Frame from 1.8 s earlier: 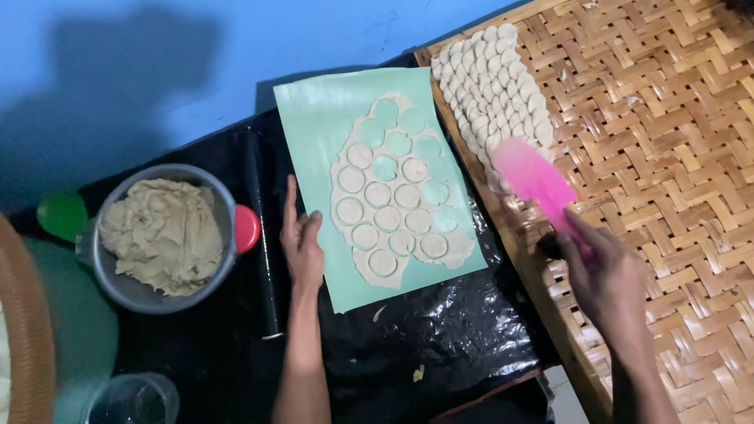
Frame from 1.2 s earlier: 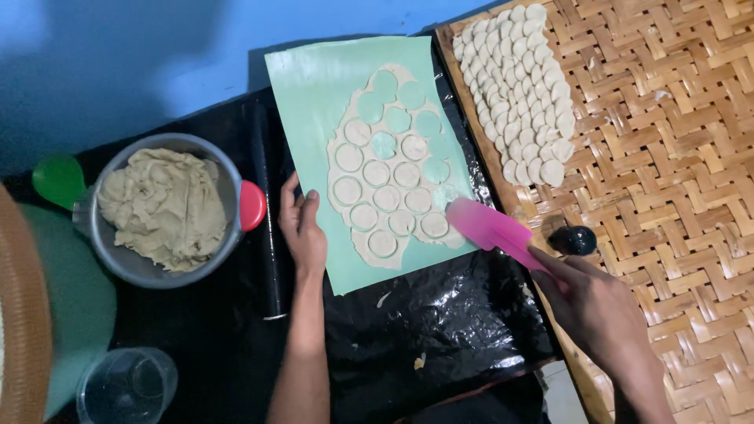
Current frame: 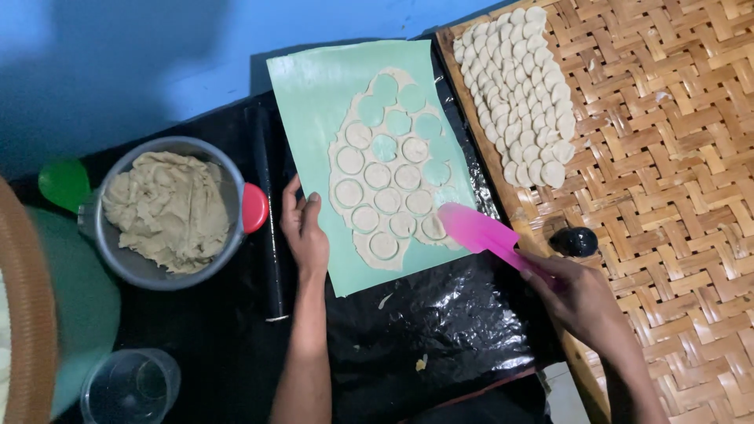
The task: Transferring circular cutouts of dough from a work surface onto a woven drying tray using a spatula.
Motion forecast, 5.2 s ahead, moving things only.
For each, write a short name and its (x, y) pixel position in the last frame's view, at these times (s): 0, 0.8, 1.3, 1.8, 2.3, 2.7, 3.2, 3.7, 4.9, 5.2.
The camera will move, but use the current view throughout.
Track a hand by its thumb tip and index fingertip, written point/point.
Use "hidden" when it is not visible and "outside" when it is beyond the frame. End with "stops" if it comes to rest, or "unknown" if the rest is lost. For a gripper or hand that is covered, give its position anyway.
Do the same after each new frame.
pink spatula: (491, 238) (489, 230) (502, 225) (497, 229) (474, 231) (485, 208) (485, 222) (479, 225) (462, 195) (403, 190)
round dough cutout: (434, 227) (436, 216) (436, 212) (436, 212) (420, 201) (430, 205) (430, 205) (425, 203) (411, 203) (411, 203)
right hand: (525, 275)/(523, 254) (536, 276)/(529, 257) (534, 265)/(533, 237) (529, 268)/(525, 242) (519, 273)/(511, 257) (515, 255)/(518, 235) (514, 260)/(518, 239) (508, 267)/(511, 246) (492, 234)/(495, 212) (439, 232)/(451, 222)

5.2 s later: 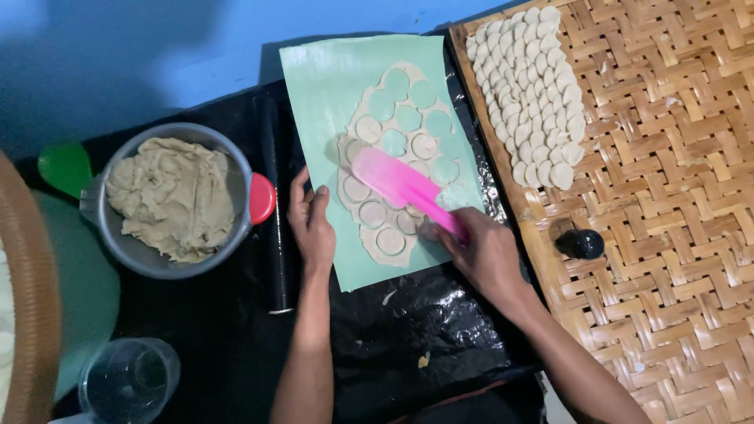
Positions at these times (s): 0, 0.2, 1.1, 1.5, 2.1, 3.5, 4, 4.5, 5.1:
pink spatula: (408, 188) (387, 174) (447, 241) (443, 242) (437, 242) (434, 252) (588, 196) (614, 209) (582, 204)
round dough cutout: (390, 241) (390, 241) (390, 241) (390, 241) (390, 241) (387, 242) (545, 156) (569, 172) (570, 165)
right hand: (442, 231)/(454, 223) (422, 220)/(426, 197) (487, 280)/(480, 247) (483, 281)/(477, 250) (475, 282)/(468, 252) (472, 291)/(466, 265) (606, 252)/(600, 237) (633, 255)/(639, 242) (605, 250)/(615, 234)

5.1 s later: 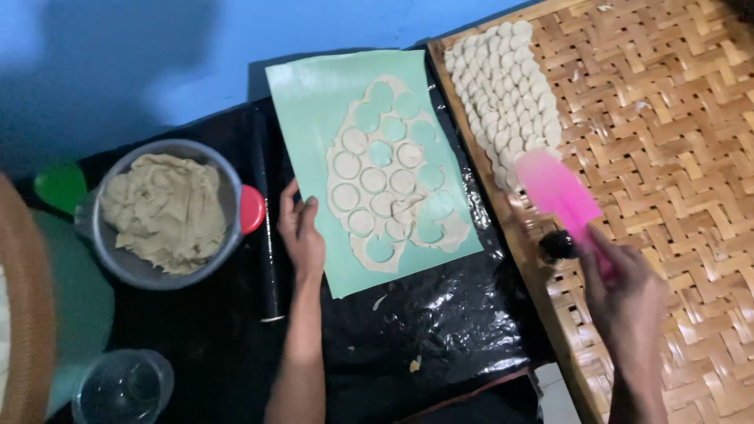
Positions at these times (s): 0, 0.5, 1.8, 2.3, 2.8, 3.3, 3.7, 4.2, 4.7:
pink spatula: (564, 203) (399, 207) (394, 209) (484, 185) (600, 185) (625, 183) (479, 188) (410, 193) (404, 196)
mint green plastic sheet: (372, 171) (372, 171) (372, 171) (372, 171) (372, 171) (372, 171) (386, 183) stops
round dough cutout: (344, 197) (344, 197) (348, 196) (440, 152) (564, 147) (557, 149) stops
round dough cutout: (346, 165) (346, 165) (346, 165) (346, 165) (346, 165) (346, 165) (346, 165) (346, 165) (358, 183)
right hand: (588, 247)/(597, 231) (434, 247)/(431, 221) (430, 243)/(428, 221) (511, 238)/(510, 220) (615, 231)/(623, 220) (626, 228)/(639, 214) (511, 233)/(515, 211) (442, 233)/(440, 211) (438, 233)/(435, 213)

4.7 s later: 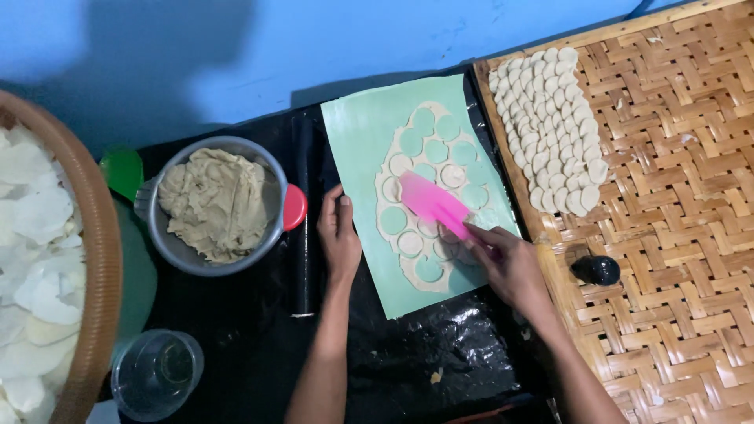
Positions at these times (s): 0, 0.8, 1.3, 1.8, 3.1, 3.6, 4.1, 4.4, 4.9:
pink spatula: (438, 206) (657, 196) (650, 222) (571, 208) (508, 210) (499, 200) (498, 189) (492, 187) (487, 183)
round dough cutout: (394, 190) (620, 156) (602, 176) stops
right hand: (471, 245)/(469, 225) (665, 243)/(678, 234) (663, 268)/(676, 259) (592, 256)/(601, 237) (540, 251)/(535, 229) (526, 245)/(526, 222) (525, 237)/(525, 214) (525, 232)/(519, 210) (518, 227)/(516, 206)

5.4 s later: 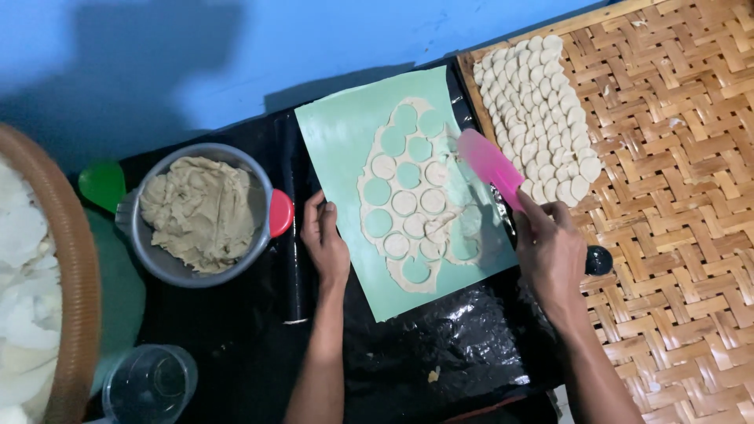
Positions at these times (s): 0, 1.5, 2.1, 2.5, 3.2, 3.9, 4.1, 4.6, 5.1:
pink spatula: (495, 168) (604, 185) (643, 225) (605, 199) (438, 188) (432, 189) (431, 188) (430, 187) (606, 122)
round dough cutout: (437, 174) (571, 152) (592, 187) stops
round dough cutout: (383, 167) (383, 167) (383, 167) (383, 167) (383, 167) (383, 167) (383, 167) (389, 161) (574, 79)
right hand: (519, 214)/(520, 193) (623, 241)/(626, 229) (657, 271)/(671, 259) (614, 250)/(627, 235) (467, 227)/(466, 206) (462, 227)/(460, 208) (461, 227)/(461, 208) (469, 232)/(462, 218) (616, 180)/(616, 169)

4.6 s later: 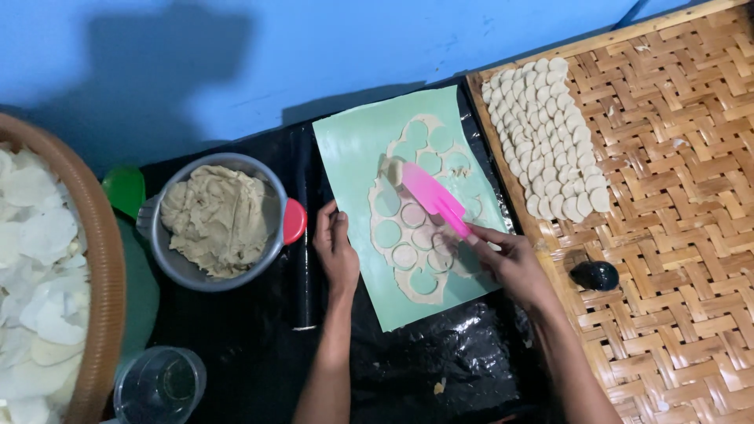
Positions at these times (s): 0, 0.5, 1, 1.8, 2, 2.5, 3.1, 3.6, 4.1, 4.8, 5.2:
pink spatula: (435, 199) (609, 138) (608, 77) (633, 78) (650, 96) (509, 217) (454, 235) (446, 234) (447, 233) (593, 133) (597, 100)
round dough cutout: (395, 173) (576, 96) (575, 50) (560, 62) stops
round dough cutout: (413, 214) (413, 214) (413, 214) (413, 214) (413, 214) (413, 214) (413, 214) (413, 214) (405, 216) (558, 97) (563, 73)
left hand: (341, 214)/(344, 201) (343, 213)/(346, 203) (348, 209)/(355, 205) (334, 209)/(343, 208) (328, 196)/(337, 195) (338, 174)/(352, 177) (328, 175)/(334, 191) (329, 175)/(334, 191) (330, 175)/(339, 189) (335, 176)/(346, 187) (339, 176)/(347, 192)
right hand: (473, 244)/(466, 230) (619, 195)/(620, 183) (621, 118)/(625, 111) (646, 117)/(650, 101) (661, 144)/(671, 125) (543, 266)/(545, 238) (484, 276)/(484, 252) (478, 273)/(476, 252) (480, 271)/(480, 252) (602, 186)/(606, 174) (607, 141)/(618, 132)

